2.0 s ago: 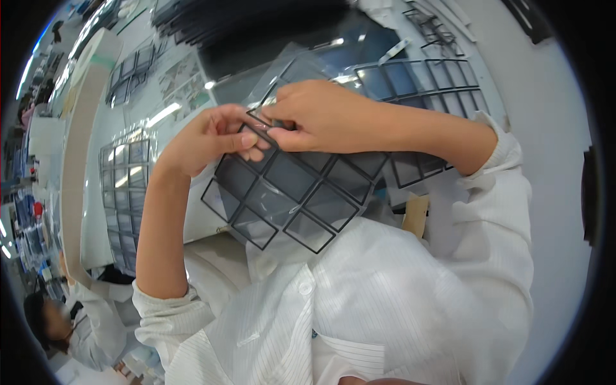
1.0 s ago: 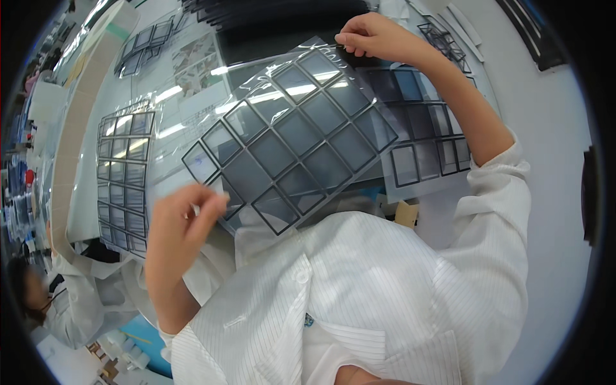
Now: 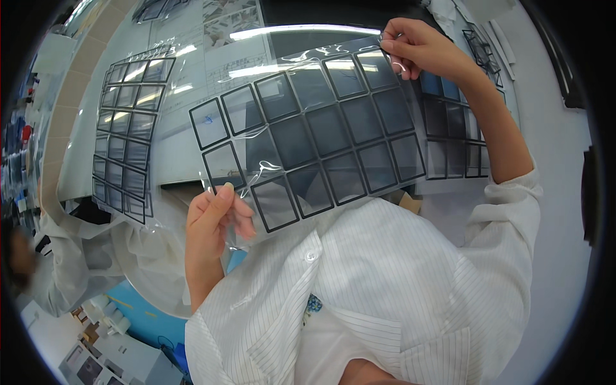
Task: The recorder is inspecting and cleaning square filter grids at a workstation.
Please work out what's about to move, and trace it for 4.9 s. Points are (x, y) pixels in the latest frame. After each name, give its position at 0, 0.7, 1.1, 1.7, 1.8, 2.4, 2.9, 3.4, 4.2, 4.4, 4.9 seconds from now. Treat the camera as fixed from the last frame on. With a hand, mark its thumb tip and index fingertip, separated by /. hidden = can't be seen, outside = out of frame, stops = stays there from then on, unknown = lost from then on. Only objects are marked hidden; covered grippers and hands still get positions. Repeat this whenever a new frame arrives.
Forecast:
clear sheet of black square filter frames: (310, 136) (309, 139) (311, 139) (314, 137) (313, 136) (312, 134) (310, 137) (325, 145) (334, 140) stops
left hand: (221, 184)/(243, 210) (223, 180)/(245, 200) (225, 181)/(248, 201) (226, 179)/(249, 199) (224, 179)/(248, 197) (221, 177)/(243, 190) (214, 176)/(238, 190) (213, 184)/(237, 201) (183, 180)/(203, 192) (177, 176)/(199, 191) (176, 173)/(197, 188)
right hand: (383, 42)/(389, 50) (334, 116)/(308, 109) (327, 122)/(286, 120) (337, 109)/(301, 115) (352, 84)/(325, 88) (379, 38)/(382, 35) (382, 36)/(387, 51) (407, 40)/(414, 60) (391, 45)/(398, 68) stops

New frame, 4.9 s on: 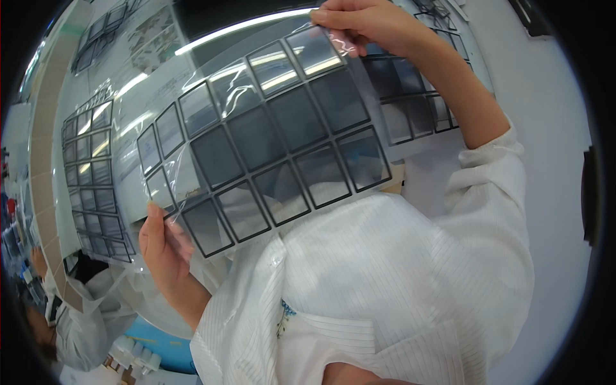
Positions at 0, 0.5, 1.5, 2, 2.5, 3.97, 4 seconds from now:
clear sheet of black square filter frames: (275, 129) (254, 133) (254, 117) (249, 117) (241, 123) (235, 103) (235, 102)
left hand: (144, 206)/(166, 215) (150, 202)/(178, 212) (167, 199)/(192, 218) (161, 200)/(183, 220) (156, 203)/(175, 219) (151, 173)/(159, 194) (150, 173)/(159, 193)
right hand: (314, 12)/(334, 37) (322, 11)/(341, 32) (325, 41)/(323, 38) (322, 39)/(319, 39) (315, 44)/(320, 50) (321, 30)/(320, 34) (321, 30)/(320, 33)

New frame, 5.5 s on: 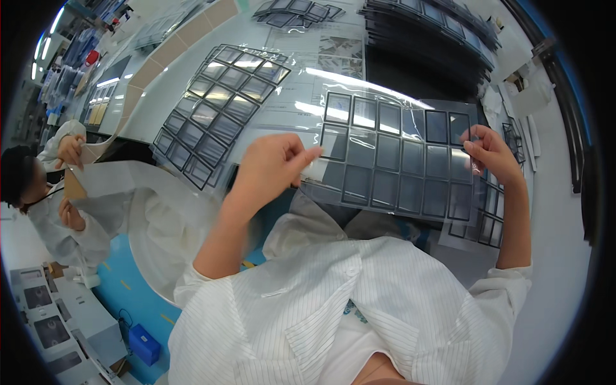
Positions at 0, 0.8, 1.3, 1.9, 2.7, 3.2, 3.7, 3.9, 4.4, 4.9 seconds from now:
clear sheet of black square filter frames: (400, 157) (433, 172) (459, 193) stops
clear sheet of black square filter frames: (213, 107) (212, 104) (270, 132) (282, 146) (315, 147) (373, 161) (374, 163) (376, 166) stops
left hand: (314, 150)/(299, 162) (280, 78)/(280, 77) (336, 152)/(340, 145) (195, 170)/(193, 199) (223, 145)/(225, 161) (300, 145)/(300, 141) (317, 114)/(314, 110) (308, 108)/(311, 105) (309, 111)/(311, 106) (312, 111)/(315, 107)
right hand: (465, 141)/(464, 141) (487, 165)/(489, 166) (407, 109)/(393, 137) (350, 98)/(352, 119) (397, 100)/(398, 118) (446, 132)/(442, 143) (428, 119)/(428, 95) (375, 127)/(360, 103) (367, 125)/(339, 106) (341, 103)/(345, 102)

